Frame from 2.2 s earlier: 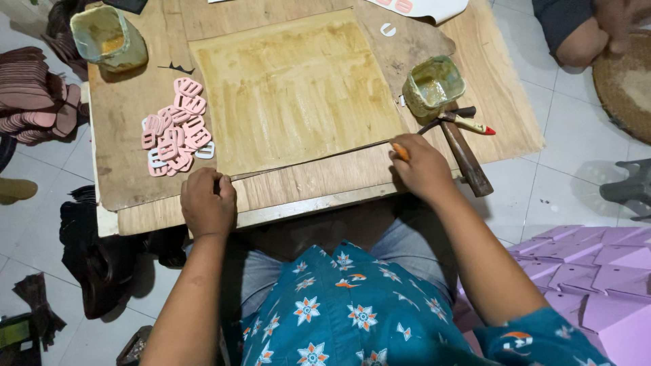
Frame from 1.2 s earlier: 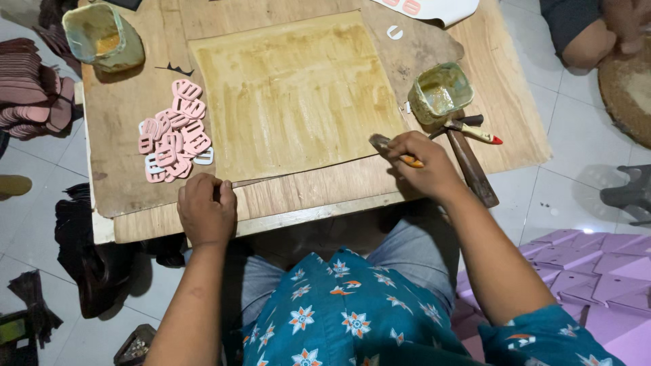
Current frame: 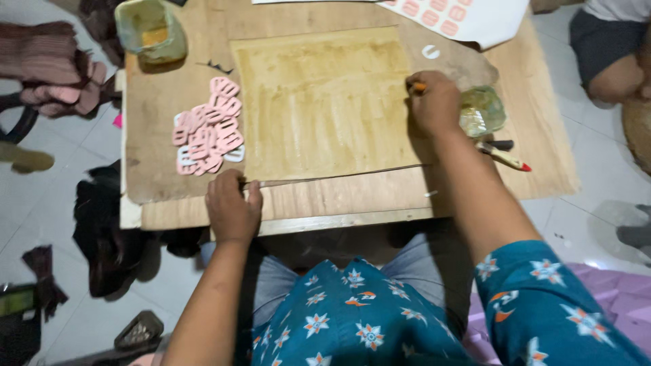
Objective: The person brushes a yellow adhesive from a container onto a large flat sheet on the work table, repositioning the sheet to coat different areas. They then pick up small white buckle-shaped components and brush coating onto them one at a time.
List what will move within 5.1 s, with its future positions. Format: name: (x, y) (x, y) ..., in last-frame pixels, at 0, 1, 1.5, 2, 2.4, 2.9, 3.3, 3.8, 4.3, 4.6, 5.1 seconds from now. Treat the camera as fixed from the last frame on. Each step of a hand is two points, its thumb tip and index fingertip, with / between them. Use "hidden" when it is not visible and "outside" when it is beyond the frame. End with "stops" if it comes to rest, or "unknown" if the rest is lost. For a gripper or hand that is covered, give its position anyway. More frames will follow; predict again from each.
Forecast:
orange-handled brush: (417, 87) (470, 199) (516, 117) (498, 101) (468, 161) (397, 210) (396, 216) (387, 222) (381, 224) (382, 226) (417, 215)
white and pink buckle piece: hidden hidden (226, 163) (276, 205) (304, 199) (336, 211) (335, 211) (338, 212) (334, 210) (331, 206) (286, 189)
left hand: (255, 184)/(241, 176) (216, 155)/(198, 139) (223, 170)/(218, 159) (266, 212)/(263, 199) (292, 206)/(291, 194) (325, 217)/(327, 205) (326, 218)/(327, 205) (327, 220)/(329, 205) (323, 214)/(326, 208) (316, 209)/(321, 204) (271, 191)/(272, 178)
right hand: (417, 89)/(414, 78) (488, 190)/(475, 190) (512, 124)/(524, 113) (489, 105)/(497, 96) (479, 155)/(469, 150) (388, 217)/(392, 202) (388, 223)/(391, 209) (377, 229)/(382, 216) (371, 236)/(374, 224) (373, 234)/(375, 222) (409, 214)/(411, 205)

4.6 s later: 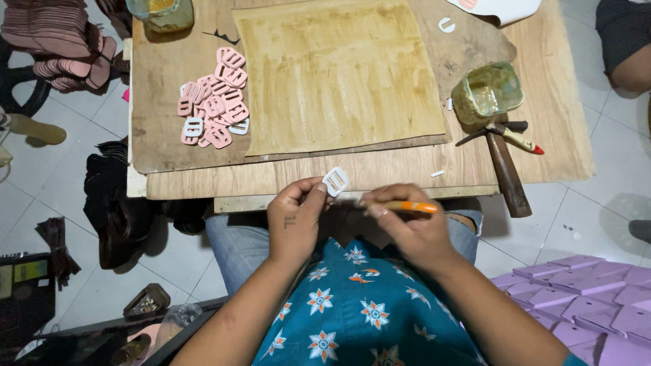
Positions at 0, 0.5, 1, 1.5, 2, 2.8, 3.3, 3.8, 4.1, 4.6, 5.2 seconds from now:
orange-handled brush: (387, 205) (423, 196) (430, 194) (419, 189) (407, 185) (374, 212) (376, 215) (387, 203) (396, 204) (417, 165) (436, 158)
white and pink buckle piece: (336, 181) (290, 165) stops
white and pink buckle piece: (193, 127) (193, 127) (199, 124) (202, 128) (282, 147) (338, 179) (332, 182) (329, 179) (324, 175) (322, 168) (323, 167)
left hand: (321, 186)/(326, 182) (277, 168)/(277, 156) (207, 134)/(188, 116) (202, 131)/(190, 119) (272, 157)/(268, 145) (326, 188)/(329, 178) (320, 186)/(323, 179) (319, 181)/(320, 176) (314, 176)/(313, 169) (311, 175)/(309, 173) (270, 160)/(268, 148)
right hand: (377, 213)/(380, 201) (415, 195)/(418, 186) (425, 192)/(426, 181) (415, 191)/(410, 179) (406, 188)/(401, 175) (367, 221)/(362, 210) (367, 220)/(366, 210) (377, 209)/(376, 197) (385, 206)/(385, 193) (407, 166)/(412, 158) (441, 152)/(433, 156)

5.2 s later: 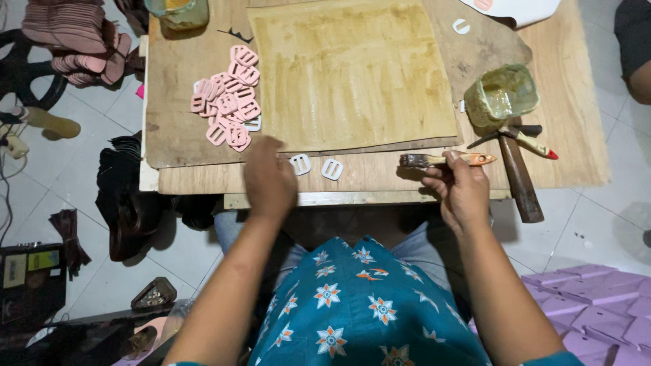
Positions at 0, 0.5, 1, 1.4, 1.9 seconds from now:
orange-handled brush: (447, 161) (429, 170) (386, 192) stops
white and pink buckle piece: (238, 139) (264, 141) (336, 168) (342, 176) (339, 174)
left hand: (279, 158)/(277, 146) (262, 144)/(262, 141) (330, 177)/(324, 158) (335, 181)/(338, 168) (330, 179)/(331, 172)
right hand: (452, 155)/(443, 159) (436, 165)/(428, 165) (381, 199)/(380, 186) (378, 197)/(377, 183) (375, 206)/(374, 194)

